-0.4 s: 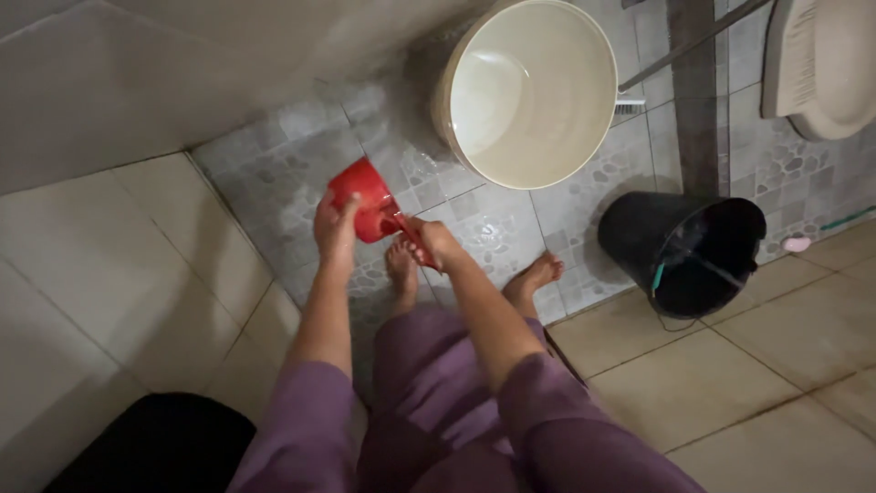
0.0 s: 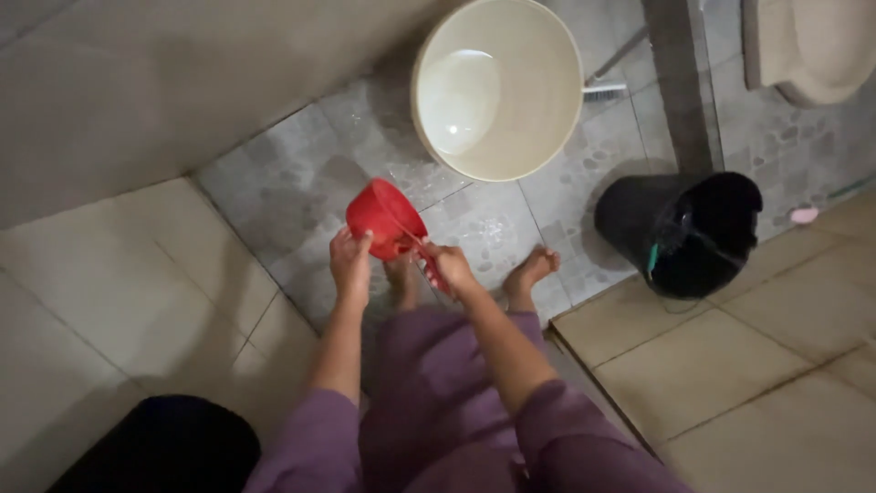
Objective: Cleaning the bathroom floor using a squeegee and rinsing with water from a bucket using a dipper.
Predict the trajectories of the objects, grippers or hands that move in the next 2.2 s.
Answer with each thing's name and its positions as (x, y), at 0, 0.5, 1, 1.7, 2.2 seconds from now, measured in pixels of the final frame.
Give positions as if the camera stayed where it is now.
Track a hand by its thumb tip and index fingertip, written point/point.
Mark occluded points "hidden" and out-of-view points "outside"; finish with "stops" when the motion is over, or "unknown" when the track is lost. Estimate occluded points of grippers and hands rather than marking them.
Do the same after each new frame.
red plastic water dipper: (386, 220) (561, 239) (701, 255) (644, 233) (687, 270)
left hand: (367, 232)/(349, 225) (511, 257)/(506, 246) (657, 268)/(652, 252) (641, 235)/(638, 236) (622, 252)/(621, 249)
right hand: (427, 237)/(418, 256) (559, 284)/(552, 287) (677, 281)/(685, 281) (652, 254)/(644, 258) (695, 309)/(682, 316)

